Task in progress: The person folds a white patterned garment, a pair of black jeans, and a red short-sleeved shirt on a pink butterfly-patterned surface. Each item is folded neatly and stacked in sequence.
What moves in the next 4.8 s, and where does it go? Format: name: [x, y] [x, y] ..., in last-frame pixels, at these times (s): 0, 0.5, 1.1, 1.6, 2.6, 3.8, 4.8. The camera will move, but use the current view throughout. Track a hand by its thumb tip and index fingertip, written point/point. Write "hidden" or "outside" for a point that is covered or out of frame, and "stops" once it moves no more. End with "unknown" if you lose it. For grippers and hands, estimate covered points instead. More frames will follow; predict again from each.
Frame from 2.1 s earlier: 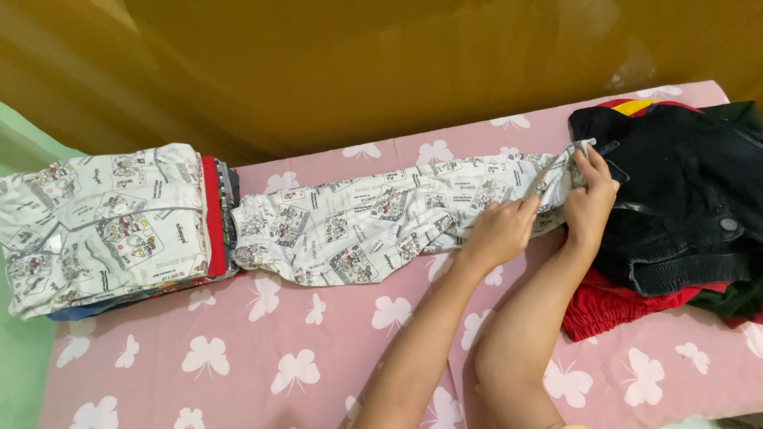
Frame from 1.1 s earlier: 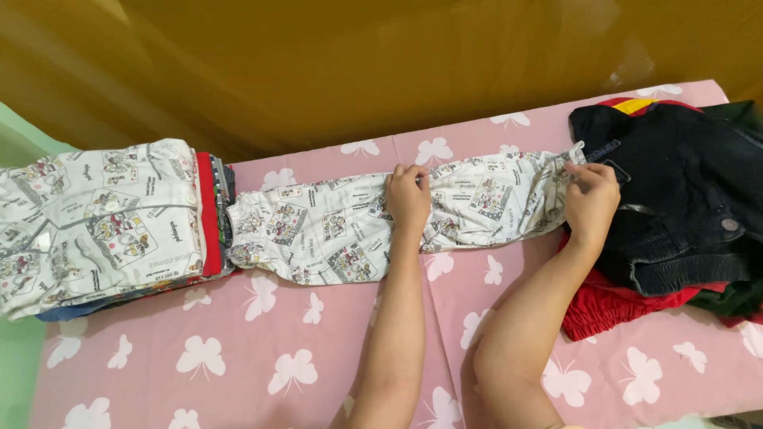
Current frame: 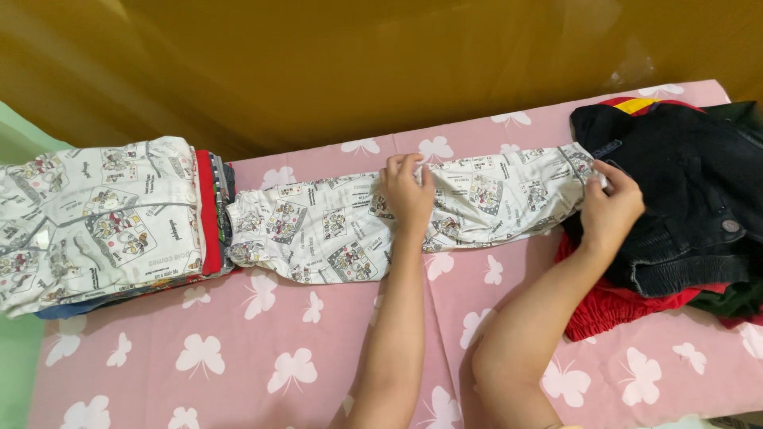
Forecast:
white patterned pants: [403, 218] [405, 215] [408, 214] [407, 213] [405, 215] [399, 216] [348, 226]
left hand: [426, 166]/[423, 157] [531, 222]/[527, 206] [518, 213]/[524, 204] [512, 212]/[512, 207] [512, 217]/[517, 218] [497, 178]/[507, 179] [357, 205]/[336, 183]
right hand: [595, 181]/[595, 161] [576, 186]/[578, 172] [574, 176]/[603, 150] [595, 192]/[619, 160] [611, 179]/[586, 171] [536, 175]/[565, 145] [422, 189]/[422, 181]

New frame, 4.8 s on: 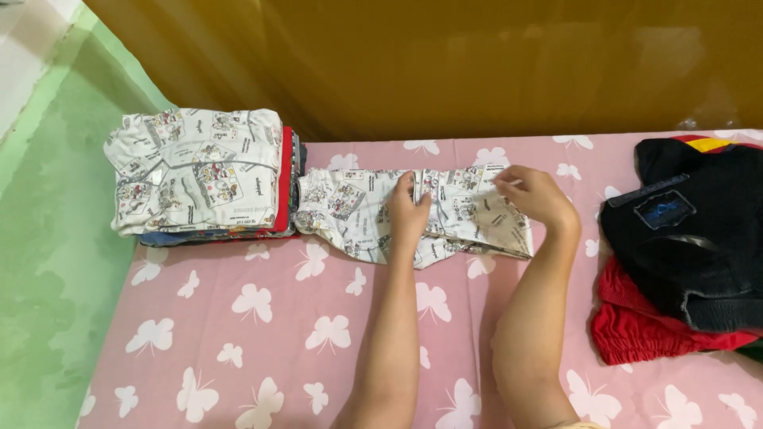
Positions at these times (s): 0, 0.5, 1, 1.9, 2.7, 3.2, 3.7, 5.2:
white patterned pants: [417, 214] [414, 212] [424, 210] [479, 215] [423, 207] [409, 213] [393, 212] [402, 206]
left hand: [429, 197]/[412, 174] [465, 212]/[453, 187] [471, 210]/[461, 185] [542, 209]/[535, 175] [418, 190]/[408, 147] [368, 198]/[367, 168] [339, 202]/[334, 170] [419, 218]/[421, 207]
right hand: [495, 190]/[494, 184] [512, 212]/[511, 190] [526, 215]/[520, 181] [587, 215]/[581, 181] [442, 188]/[423, 147] [402, 191]/[392, 172] [385, 202]/[370, 184] [451, 248]/[450, 236]

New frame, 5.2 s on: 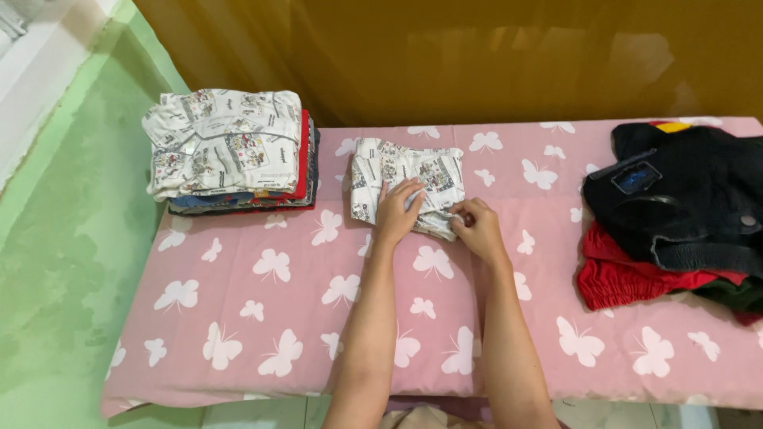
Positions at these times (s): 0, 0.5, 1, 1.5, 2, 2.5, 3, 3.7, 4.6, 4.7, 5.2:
white patterned pants: [409, 185] [409, 187] [411, 190] [406, 189] [409, 194] [411, 193] [414, 192] [352, 208] [216, 285] [221, 284] [237, 282]
left hand: [424, 194]/[426, 186] [422, 196]/[420, 186] [409, 187]/[398, 174] [402, 190]/[393, 175] [373, 187]/[354, 173] [380, 190]/[367, 170] [377, 186]/[378, 162] [294, 216]/[283, 187] [133, 302]/[121, 274] [142, 298]/[130, 272] [163, 287]/[156, 268]
right hand: [454, 222]/[452, 211] [472, 225]/[467, 222] [422, 194]/[425, 171] [408, 196]/[418, 176] [445, 188]/[452, 176] [446, 187]/[444, 174] [443, 190]/[436, 165] [393, 207]/[385, 175] [241, 305]/[237, 249] [245, 303]/[245, 250] [261, 297]/[258, 256]

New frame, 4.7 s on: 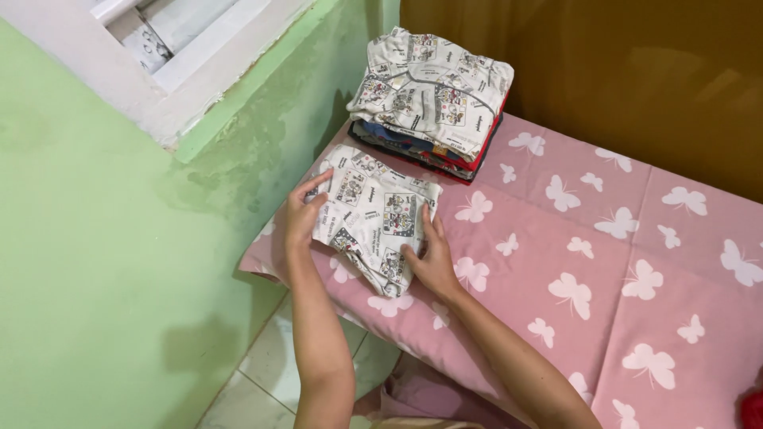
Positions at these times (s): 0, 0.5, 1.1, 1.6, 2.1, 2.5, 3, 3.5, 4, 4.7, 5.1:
left hand: [327, 198]/[330, 172] [334, 196]/[336, 177] [368, 194]/[361, 175] [371, 197]/[362, 177] [370, 195]/[363, 178] [454, 193]/[460, 179] [606, 246]/[615, 238] [743, 318]/[757, 317] [754, 331]/outside [761, 336]/outside outside
right hand: [403, 246]/[423, 200] [410, 248]/[424, 210] [366, 261]/[390, 208] [368, 262]/[392, 209] [376, 253]/[398, 208] [488, 220]/[500, 200] [707, 278]/[715, 271] outside outside outside outside

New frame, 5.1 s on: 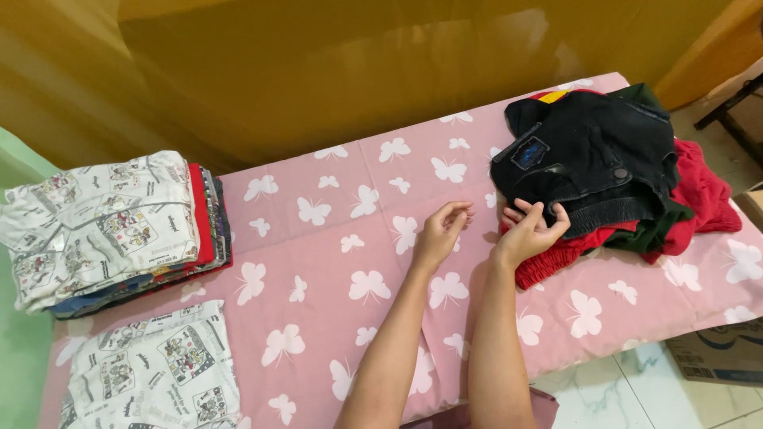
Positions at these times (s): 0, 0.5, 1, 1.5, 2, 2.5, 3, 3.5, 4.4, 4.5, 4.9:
black jeans: [589, 160] [589, 160] [581, 152] [583, 147] [581, 148] [581, 155] [563, 157] [531, 162] [433, 197] [425, 198] [371, 217]
left hand: [465, 214]/[472, 204] [460, 213]/[467, 203] [459, 211]/[466, 202] [465, 214]/[464, 188] [492, 224]/[484, 187] [483, 220]/[487, 205] [443, 203]/[441, 190] [407, 200]/[407, 184] [323, 200]/[304, 182] [313, 202]/[297, 186] [253, 215]/[232, 204]
right hand: [542, 204]/[557, 204] [535, 195]/[542, 194] [527, 193]/[531, 194] [534, 202]/[532, 200] [541, 192]/[544, 173] [568, 198]/[558, 172] [582, 199]/[574, 170] [545, 189]/[555, 185] [438, 223]/[417, 225] [424, 226]/[404, 235] [354, 249]/[337, 294]

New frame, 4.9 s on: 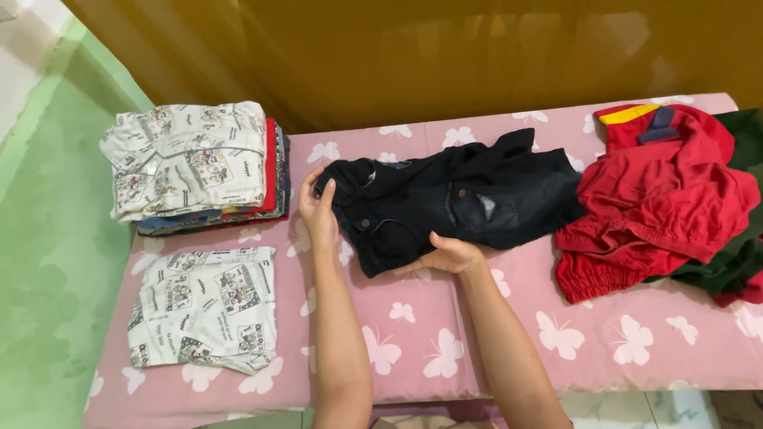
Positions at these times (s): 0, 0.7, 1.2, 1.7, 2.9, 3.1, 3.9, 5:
black jeans: [451, 199] [444, 211] [447, 212] [443, 209] [420, 226] [424, 225] stops
left hand: [335, 180]/[319, 166] [327, 188]/[318, 177] [334, 196]/[321, 183] [348, 202]/[328, 165] [392, 192]/[392, 180] [429, 212]/[426, 197] [424, 224]/[429, 216] [369, 165]/[352, 155]
right hand: [422, 229]/[395, 269] [428, 318]/[397, 310] [427, 283]/[397, 257] [400, 269]/[383, 263] [521, 193]/[525, 181] [534, 197]/[555, 182] [541, 213]/[540, 184] [514, 154]/[538, 140]

